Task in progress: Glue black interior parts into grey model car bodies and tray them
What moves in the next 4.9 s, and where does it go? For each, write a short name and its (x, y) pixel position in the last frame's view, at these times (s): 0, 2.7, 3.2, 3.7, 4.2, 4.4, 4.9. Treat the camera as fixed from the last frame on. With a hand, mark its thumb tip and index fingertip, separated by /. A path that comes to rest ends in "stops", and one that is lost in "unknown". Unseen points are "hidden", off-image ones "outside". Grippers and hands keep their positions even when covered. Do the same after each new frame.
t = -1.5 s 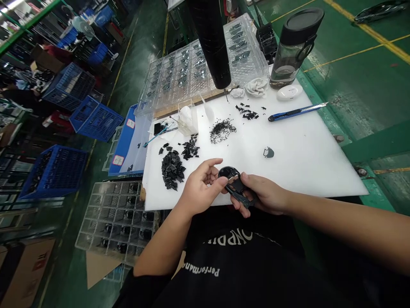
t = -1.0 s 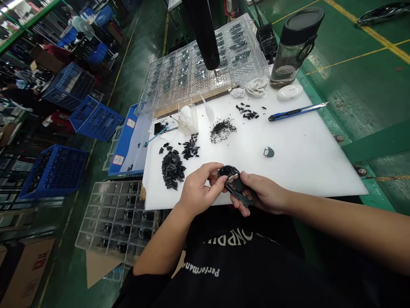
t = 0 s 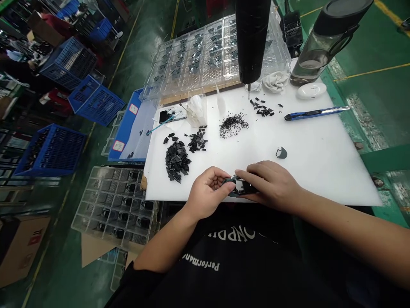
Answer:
grey model car body: (240, 186) (138, 237) (142, 235) hidden hidden hidden hidden
grey model car body: hidden hidden hidden hidden (121, 230) (162, 219) (225, 187)
left hand: (235, 185)/(229, 179) (132, 230)/(133, 232) (134, 231)/(133, 229) (148, 219)/(143, 219) (124, 227)/(122, 235) (159, 221)/(161, 216) (209, 196)/(219, 200)

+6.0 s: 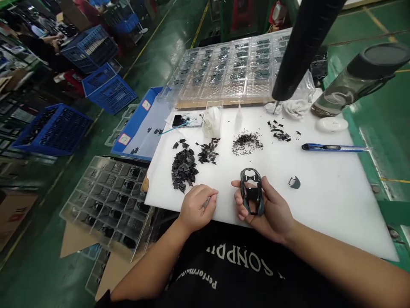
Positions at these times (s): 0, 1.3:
grey model car body: (252, 191) (241, 195)

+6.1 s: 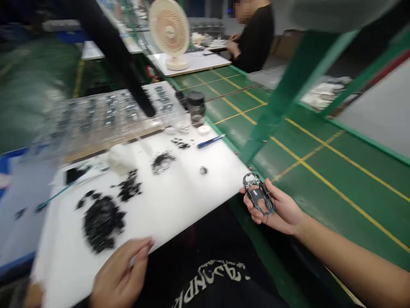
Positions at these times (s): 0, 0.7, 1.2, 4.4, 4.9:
grey model car body: (258, 193) (169, 201) (172, 197) hidden hidden
left hand: (146, 245)/(151, 238) (149, 211)/(153, 205) (151, 211)/(154, 207) unknown
right hand: (262, 178)/(242, 189) (170, 188)/(156, 199) (173, 186)/(159, 194) unknown

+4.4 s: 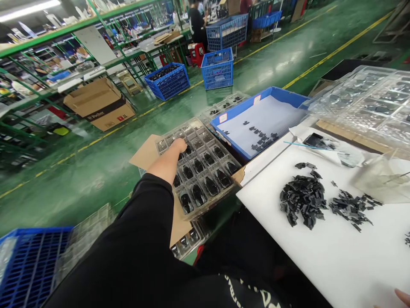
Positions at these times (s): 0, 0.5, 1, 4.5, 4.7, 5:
grey model car body: hidden (194, 195) (196, 193) hidden hidden outside
black interior part: hidden hidden hidden (254, 114) (305, 152) (389, 286)

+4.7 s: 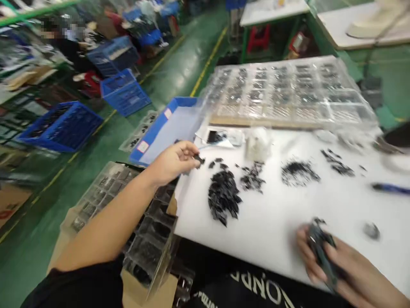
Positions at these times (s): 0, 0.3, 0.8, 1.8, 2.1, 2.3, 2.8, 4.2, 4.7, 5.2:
grey model car body: hidden (346, 259) (363, 256) (367, 259) (370, 259) (372, 260) (370, 259) (349, 246) (345, 245) (330, 252)
black interior part: (199, 160) (285, 228) (283, 222) (280, 210) (286, 244) (297, 242) (297, 242) (288, 251) (284, 249) (363, 278)
black interior part: hidden hidden (281, 227) (291, 221) stops
left hand: (200, 162)/(197, 155) (281, 234)/(284, 222) (279, 237)/(277, 218) (279, 211)/(277, 208) (286, 234)/(290, 229) (282, 228)/(286, 218) (277, 234)/(274, 213) (277, 255)/(289, 253) (278, 252)/(278, 248) (358, 303)/(364, 295)

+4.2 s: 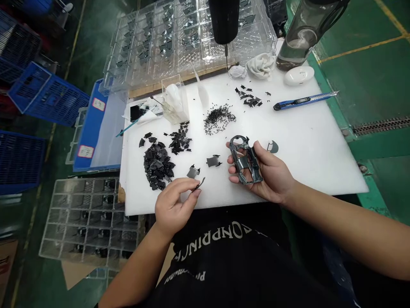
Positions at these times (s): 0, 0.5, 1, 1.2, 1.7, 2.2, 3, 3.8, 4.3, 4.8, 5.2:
grey model car body: (245, 160) (241, 161) (234, 171) (232, 172) (231, 175) (233, 176) (230, 189) (228, 195) (229, 197) (227, 196) (226, 194)
black interior part: (199, 184) (189, 184) (230, 179) (229, 178) (228, 179) (231, 179) (230, 191) (229, 194) (229, 196) (228, 195) (226, 192)
left hand: (197, 191)/(198, 185) (186, 189)/(185, 186) (229, 197)/(235, 190) (229, 189)/(231, 190) (227, 194)/(230, 197) (236, 204)/(236, 184) (242, 217)/(221, 169) (239, 220)/(221, 176) (240, 220)/(221, 178) (239, 219)/(219, 178) (238, 216)/(218, 176)
right hand: (251, 141)/(231, 148) (248, 142)/(232, 143) (243, 155)/(226, 155) (241, 160)/(222, 157) (239, 163)/(222, 159) (240, 160)/(224, 158) (233, 169)/(213, 174) (222, 198)/(219, 195) (223, 199)/(219, 196) (224, 200)/(222, 199) (222, 193)/(222, 201)

